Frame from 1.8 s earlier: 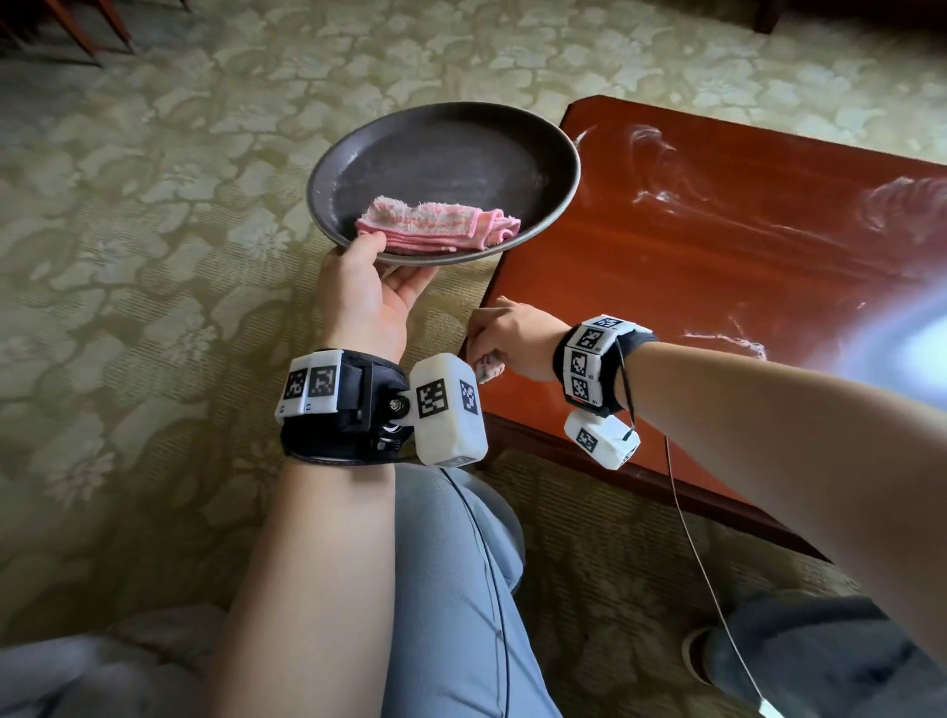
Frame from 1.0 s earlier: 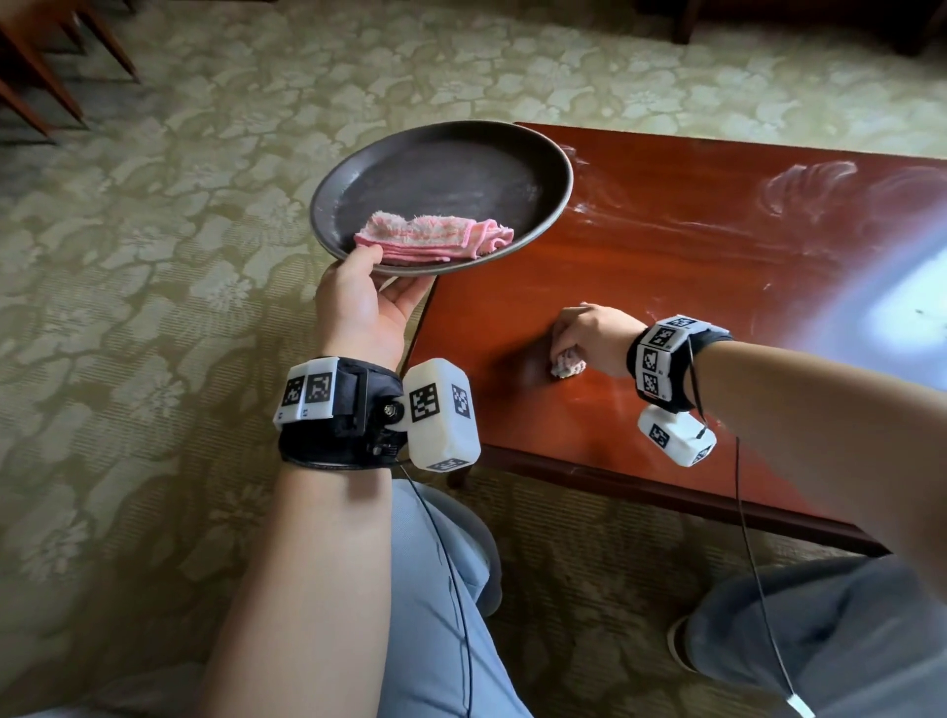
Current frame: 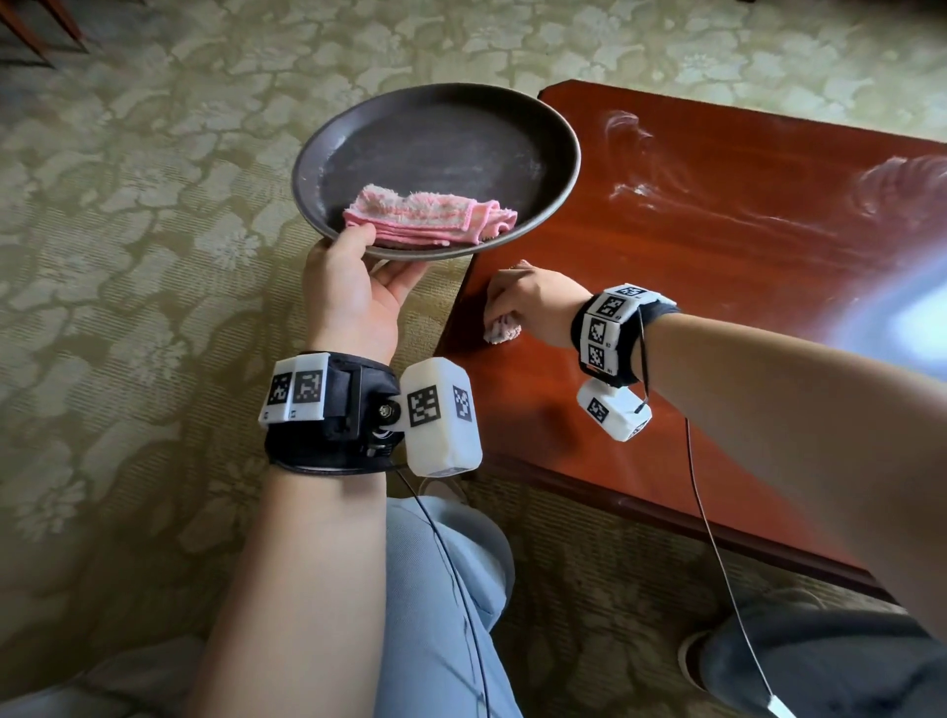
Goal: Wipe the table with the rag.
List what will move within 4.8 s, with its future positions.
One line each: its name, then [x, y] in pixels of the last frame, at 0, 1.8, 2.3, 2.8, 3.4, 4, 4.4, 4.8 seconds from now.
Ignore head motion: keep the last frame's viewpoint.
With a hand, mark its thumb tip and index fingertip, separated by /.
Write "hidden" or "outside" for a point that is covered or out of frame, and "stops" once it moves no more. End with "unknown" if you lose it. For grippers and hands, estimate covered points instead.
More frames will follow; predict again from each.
round dark tray: [436, 170] [518, 133] [524, 143] [602, 136] [748, 112] [785, 156] [763, 153] [772, 149]
folded pink striped cloth: [429, 218] [505, 183] [511, 190] [581, 188] [711, 170] [752, 199] [728, 198] [732, 200]
crumpled pale rag: [503, 329] [577, 250] [591, 255] [674, 331] [830, 290] [911, 340] [809, 332] [730, 366]
left hand: [374, 234]/[382, 218] [454, 196]/[458, 181] [461, 202]/[468, 187] [524, 201]/[531, 182] [649, 174]/[654, 155] [699, 198]/[701, 183] [677, 199]/[677, 186] [674, 199]/[685, 182]
right hand: [516, 320]/[487, 328] [599, 237]/[564, 235] [600, 249]/[570, 237] [689, 327]/[658, 323] [851, 297]/[823, 293] [918, 334]/[915, 337] [826, 345]/[813, 316] [737, 373]/[716, 350]

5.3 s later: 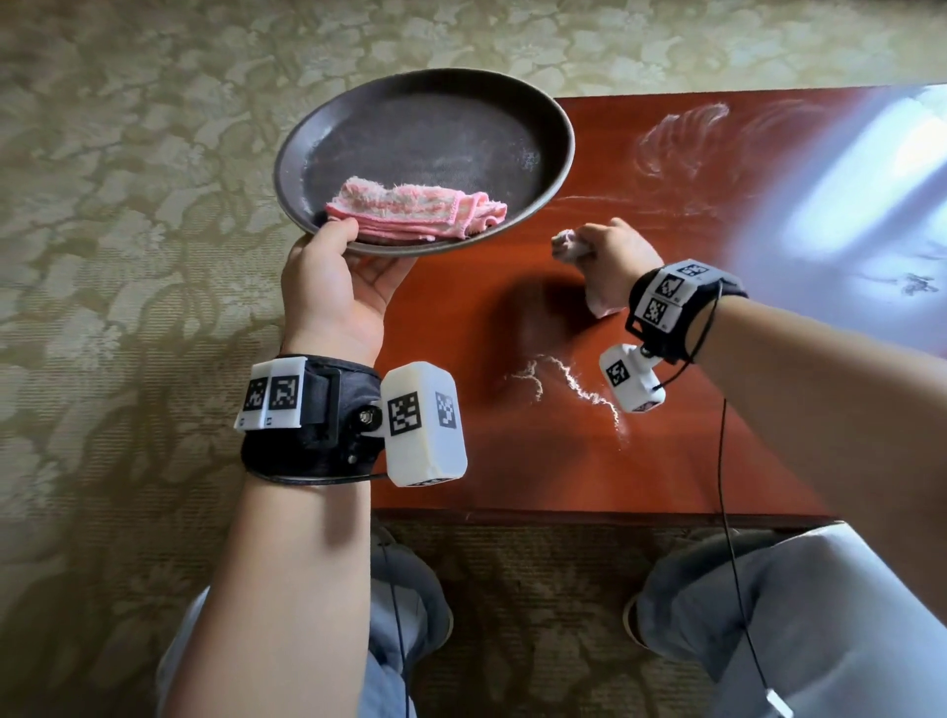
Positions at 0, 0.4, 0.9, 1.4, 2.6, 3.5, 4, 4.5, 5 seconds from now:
round dark tray: [425, 160] [422, 175] [442, 177] [535, 173] [529, 201] [476, 256] [391, 267] [363, 268] [339, 271]
folded pink striped cloth: [414, 212] [415, 223] [431, 229] [518, 222] [508, 257] [459, 314] [382, 324] [356, 330] [334, 327]
crumpled pale rag: [576, 253] [522, 304] [516, 386] [720, 286] [575, 378] [636, 372] [536, 368] [478, 427] [520, 328]
left hand: [359, 228]/[368, 210] [362, 239]/[373, 220] [372, 245]/[382, 224] [461, 233]/[470, 212] [446, 267]/[457, 243] [393, 331]/[405, 306] [316, 344]/[323, 319] [288, 350]/[297, 331] [271, 348]/[278, 326]
right hand: [584, 262]/[574, 245] [537, 306]/[517, 299] [543, 374]/[500, 376] [733, 278]/[713, 282] [599, 375]/[567, 360] [641, 436]/[658, 385] [559, 409]/[543, 369] [498, 431]/[472, 419] [539, 356]/[513, 334]

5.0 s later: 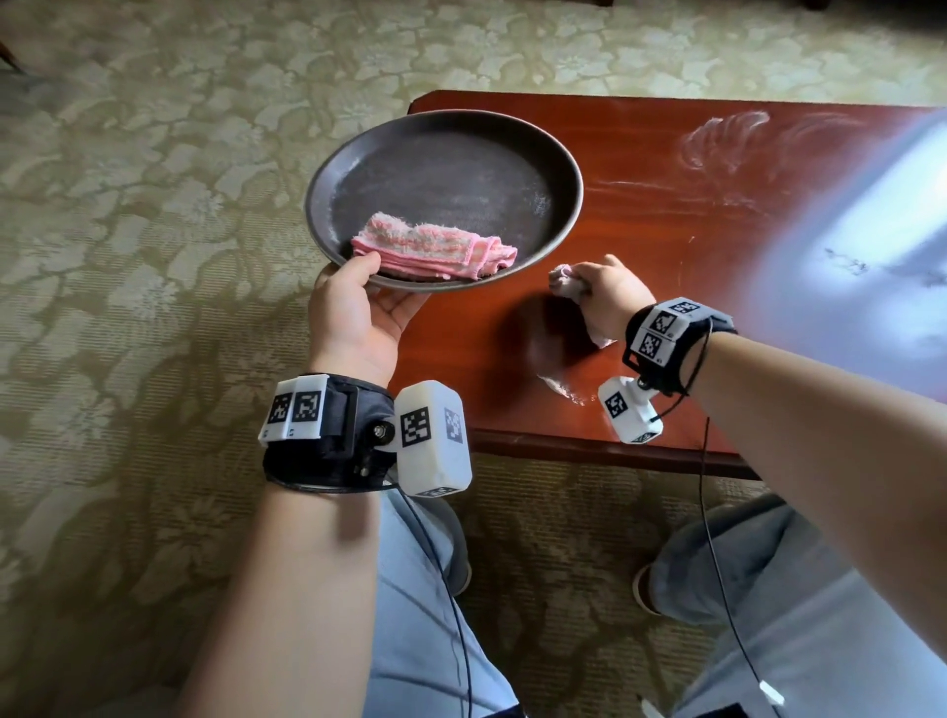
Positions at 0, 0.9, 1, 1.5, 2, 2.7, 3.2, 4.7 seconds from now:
round dark tray: [444, 200] [463, 196] [482, 192] [607, 164] [612, 165] [633, 169] [655, 172] [461, 420]
folded pink striped cloth: [432, 249] [449, 250] [466, 247] [582, 216] [589, 210] [606, 220] [627, 222] [447, 498]
crumpled pale rag: [571, 287] [542, 387] [545, 390] [740, 273] [718, 253] [607, 328] [714, 288] [651, 364]
left hand: [379, 261]/[388, 243] [391, 258]/[402, 241] [406, 254]/[421, 235] [532, 219]/[542, 199] [547, 211]/[552, 196] [559, 219]/[566, 200] [582, 228]/[584, 208] [381, 545]/[391, 508]
right hand: [586, 313]/[564, 293] [563, 374]/[527, 380] [572, 375]/[530, 379] [736, 255]/[732, 277] [724, 257]/[708, 250] [627, 363]/[601, 323] [714, 283]/[703, 288] [664, 361]/[642, 362]

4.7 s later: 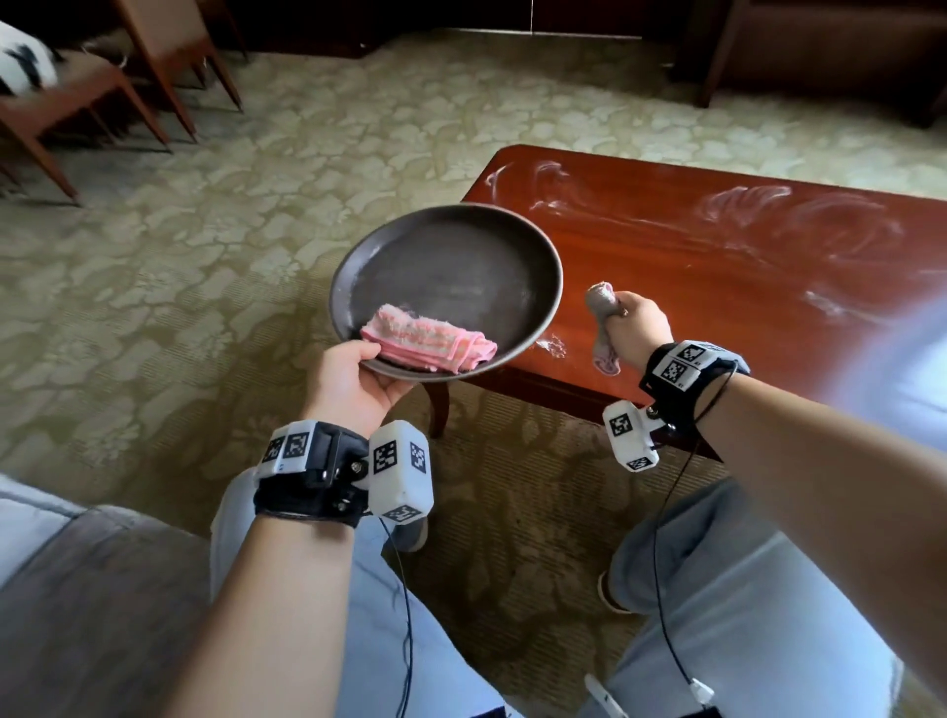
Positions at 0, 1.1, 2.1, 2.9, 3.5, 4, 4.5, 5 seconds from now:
round dark tray: [447, 292] [498, 501] [509, 443] [506, 450] [505, 449] [498, 453] stops
folded pink striped cloth: [428, 340] [491, 545] [508, 486] [501, 492] [500, 492] [496, 496] stops
crumpled pale rag: [604, 318] [626, 366] [563, 330] [564, 321] [519, 341] [510, 386] [530, 331] [492, 354]
left hand: [381, 353]/[393, 335] [447, 568]/[454, 541] [469, 501]/[472, 476] [461, 506]/[468, 485] [464, 503]/[463, 494] [458, 508]/[471, 501] [454, 509]/[466, 498] [452, 514]/[467, 501]
right hand: [612, 316]/[598, 317] [631, 366]/[619, 360] [563, 347]/[551, 316] [572, 349]/[565, 319] [532, 345]/[521, 342] [538, 384]/[525, 397] [552, 339]/[527, 341] [521, 357]/[483, 357]

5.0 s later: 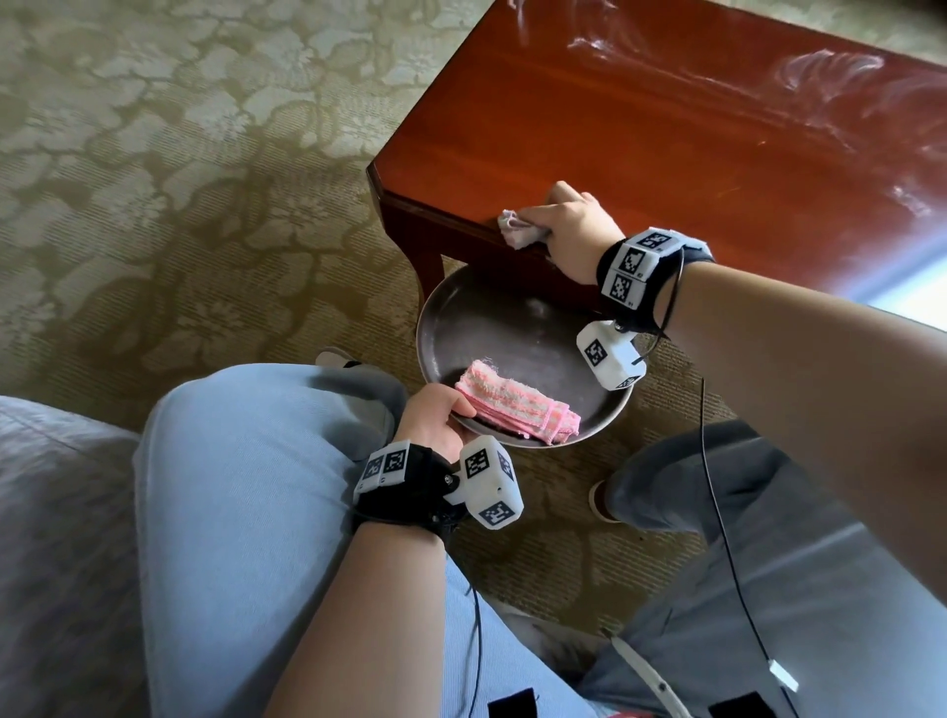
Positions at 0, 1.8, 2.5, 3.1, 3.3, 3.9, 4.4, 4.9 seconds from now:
crumpled pale rag: [522, 229] [569, 274] [575, 239] [528, 271] [533, 267] [571, 255] [574, 265] [546, 274]
right hand: [559, 236]/[510, 232] [611, 293]/[574, 275] [608, 245]/[578, 223] [559, 277]/[536, 275] [580, 272]/[541, 271] [607, 266]/[572, 247] [606, 281]/[577, 263] [596, 286]/[559, 280]

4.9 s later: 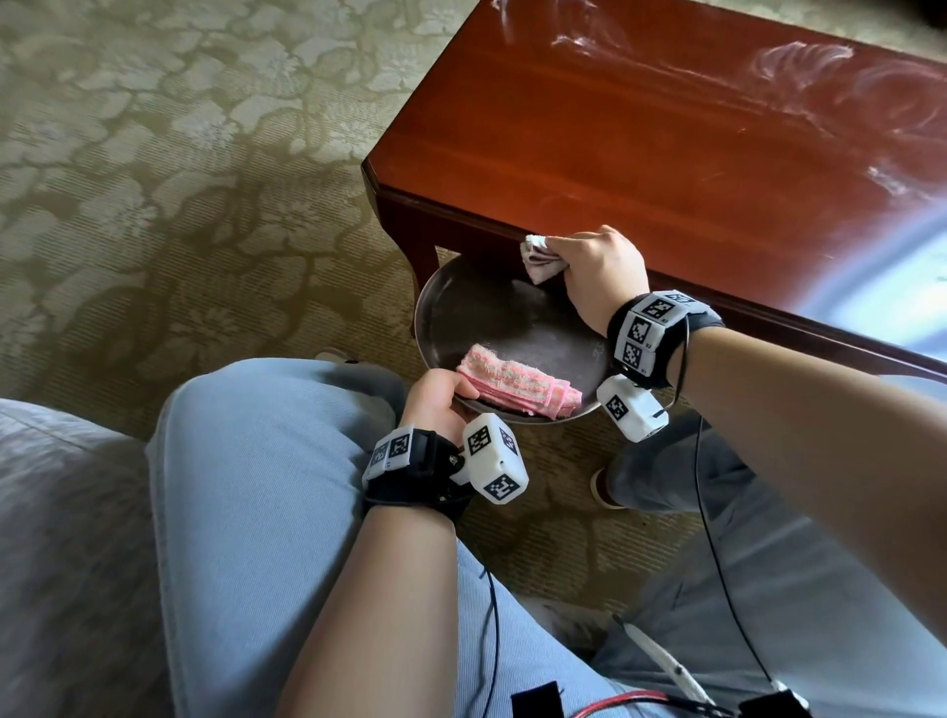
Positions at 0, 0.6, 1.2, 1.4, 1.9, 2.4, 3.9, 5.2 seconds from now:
crumpled pale rag: [542, 259] [538, 253] [550, 251] [599, 217] [519, 270] [626, 190] [579, 253] [551, 210]
right hand: [591, 269]/[554, 264] [581, 259]/[549, 247] [590, 254]/[549, 241] [618, 221]/[602, 203] [556, 266]/[520, 258] [626, 236]/[635, 192] [607, 263]/[598, 250] [569, 216]/[551, 202]

